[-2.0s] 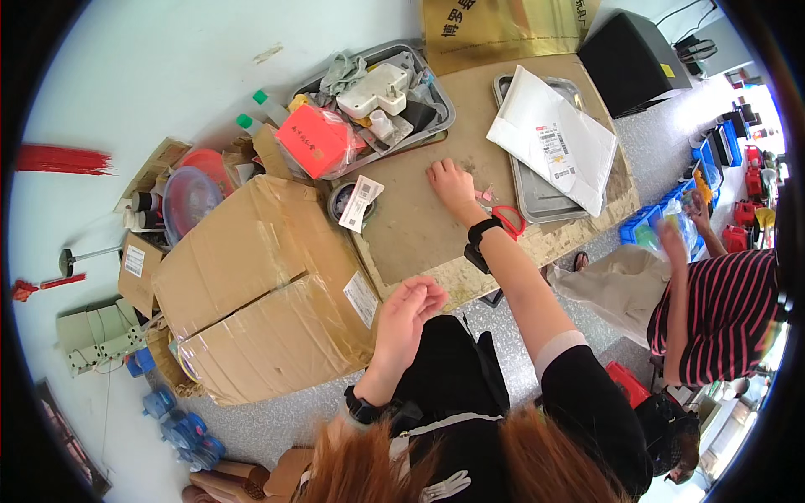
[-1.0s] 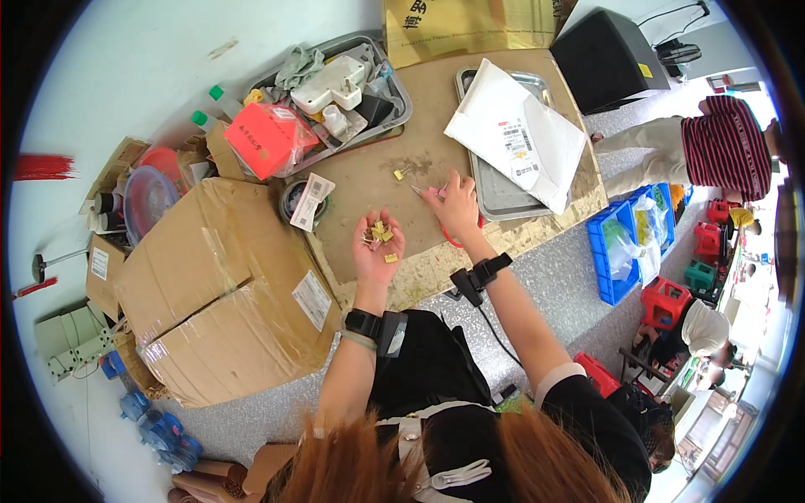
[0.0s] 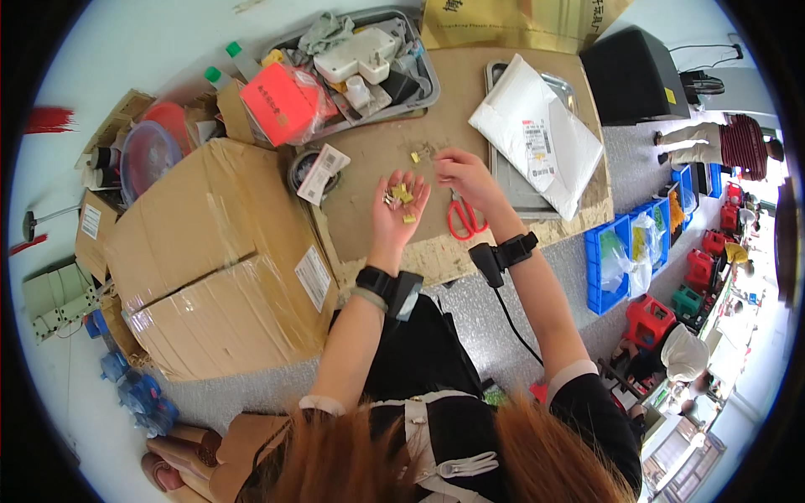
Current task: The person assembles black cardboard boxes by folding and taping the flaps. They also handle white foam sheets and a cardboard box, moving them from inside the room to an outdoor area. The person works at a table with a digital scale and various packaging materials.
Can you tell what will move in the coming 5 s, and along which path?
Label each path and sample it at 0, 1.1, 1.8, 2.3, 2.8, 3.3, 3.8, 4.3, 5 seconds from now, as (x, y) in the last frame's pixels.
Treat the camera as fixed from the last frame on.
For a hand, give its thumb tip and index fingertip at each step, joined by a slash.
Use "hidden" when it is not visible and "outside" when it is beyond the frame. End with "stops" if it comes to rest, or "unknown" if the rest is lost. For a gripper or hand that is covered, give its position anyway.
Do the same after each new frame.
bunch of small yellow and pink binder clips: (400, 196) (385, 207) (414, 174) (429, 166) (413, 28) (394, 13) (405, 31) hidden hidden
left hand: (384, 178)/(397, 174) (365, 186)/(378, 182) (449, 181)/(442, 165) (421, 193)/(424, 181) (401, 264)/(406, 257) (399, 272)/(404, 265) (397, 277)/(401, 269) (400, 311)/(406, 306) (489, 333)/(492, 326)
right hand: (439, 166)/(433, 165) (412, 158)/(412, 148) (425, 150)/(406, 152) (434, 141)/(424, 146) (420, 7)/(411, 12) (391, 16)/(392, 9) outside/(400, 6) (438, 212)/(439, 208) (472, 406)/(472, 406)

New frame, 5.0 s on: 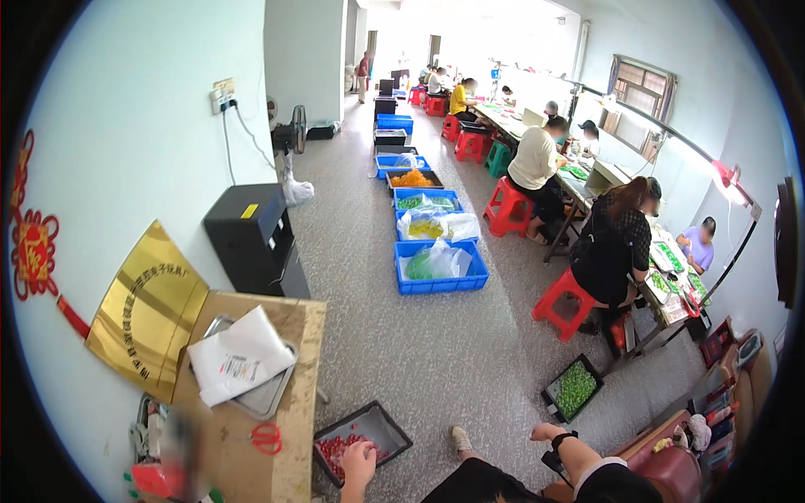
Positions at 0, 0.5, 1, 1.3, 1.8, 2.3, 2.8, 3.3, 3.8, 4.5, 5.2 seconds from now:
left hand: (375, 451)/(372, 446) (426, 343)/(419, 341) (372, 259)/(365, 260) (352, 210)/(346, 211) (321, 181)/(311, 181) (333, 141)/(327, 140) (336, 131)/(330, 131) (344, 113)/(343, 115) (336, 124)/(334, 127) (344, 109)/(343, 111) unknown
right hand: (529, 439)/(534, 436) (502, 341)/(502, 344) (479, 298)/(481, 302) (459, 278)/(463, 285) (377, 190)/(380, 194) (394, 199)/(397, 204) (372, 149)/(374, 153) (378, 150)/(379, 153) (372, 118)/(373, 120) (371, 69)/(374, 66) (373, 67)/(376, 64)

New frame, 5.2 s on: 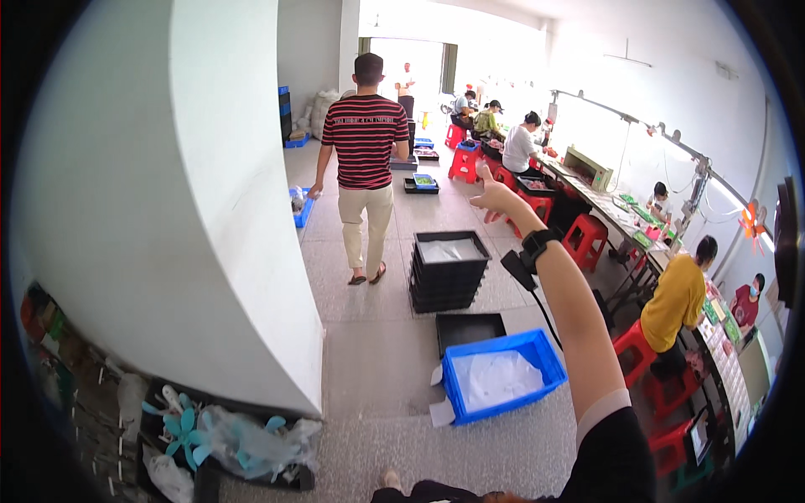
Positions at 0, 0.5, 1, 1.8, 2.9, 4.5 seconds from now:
right hand: (473, 202)/(488, 167) (399, 143)/(405, 130) (382, 139)/(382, 129) (383, 128)/(385, 128) (378, 126)/(379, 126) (396, 123)/(397, 125)

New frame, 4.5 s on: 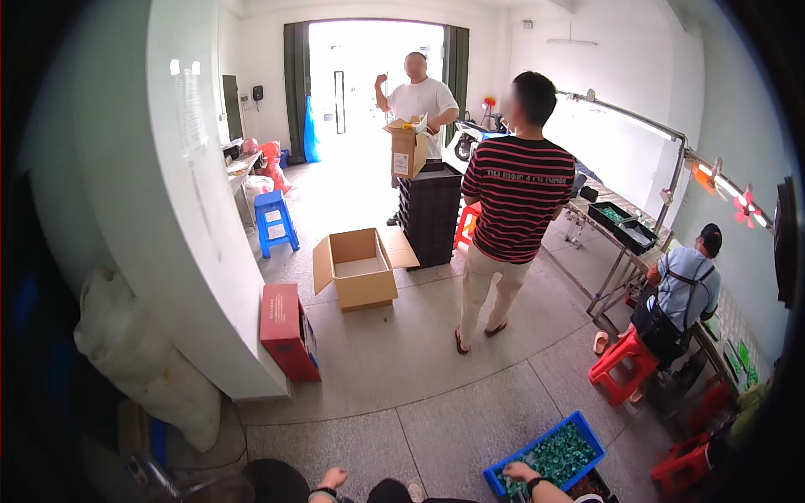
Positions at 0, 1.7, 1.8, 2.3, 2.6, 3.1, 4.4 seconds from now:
left hand: (346, 475)/(343, 473) (407, 268)/(406, 272) (411, 264)/(410, 268) (452, 166)/(450, 167) (465, 156)/(465, 155) (465, 178)/(463, 175) (481, 175)/(482, 174)
right hand: (500, 474)/(502, 475) (455, 193)/(456, 193) (460, 202)/(461, 202) (514, 281)/(515, 286) (522, 267)/(523, 271) (517, 227)/(517, 231) (520, 232)/(521, 237)

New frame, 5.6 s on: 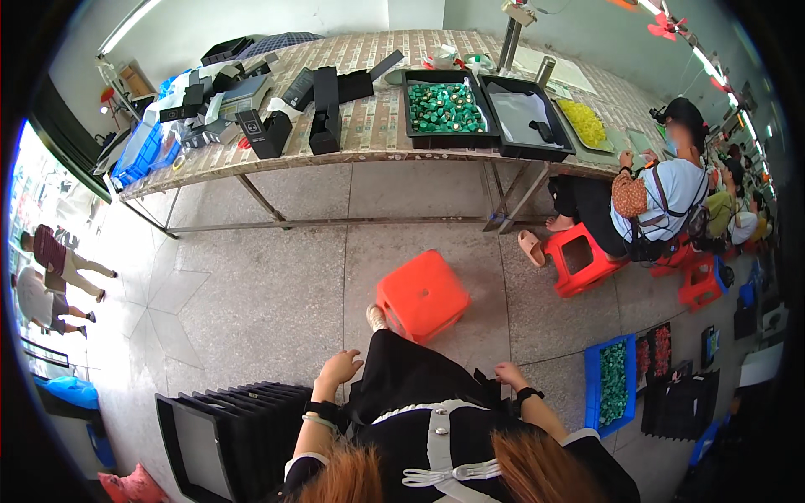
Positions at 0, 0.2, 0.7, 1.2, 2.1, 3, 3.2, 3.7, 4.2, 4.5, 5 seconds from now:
left hand: (361, 362)/(358, 352) (364, 359)/(360, 349) (352, 373)/(347, 362) (343, 491)/(340, 489) outside outside outside outside outside stops
right hand: (495, 370)/(494, 370) (487, 362)/(486, 363) (430, 339)/(427, 334) (235, 425)/(214, 422) (235, 454)/(218, 456) outside outside outside outside outside outside

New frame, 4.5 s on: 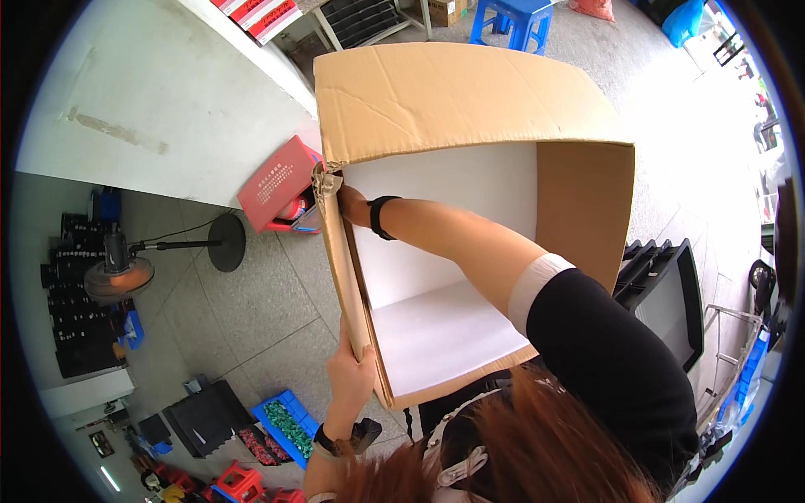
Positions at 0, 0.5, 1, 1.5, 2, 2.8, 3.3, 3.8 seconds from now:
large open brown cardboard box: (468, 220) (463, 230) (455, 243) (450, 245) (456, 242) (451, 247) (450, 236) (473, 168)
stack of white foam sheets: (443, 264) (456, 275) (484, 278) (472, 299) (452, 298) (439, 292) (445, 237) (680, 148)
left hand: (367, 348)/(345, 312) (365, 336)/(343, 304) (387, 295)/(364, 269) (379, 293)/(360, 269) (367, 290)/(356, 264) (359, 291)/(350, 267) (346, 275)/(340, 263) (380, 218)/(379, 208)
right hand: (326, 200)/(319, 201) (404, 272)/(394, 257) (426, 320)/(422, 298) (513, 337)/(470, 294) (481, 330)/(468, 294) (473, 305)/(461, 284) (488, 250)/(482, 225) (714, 219)/(730, 224)

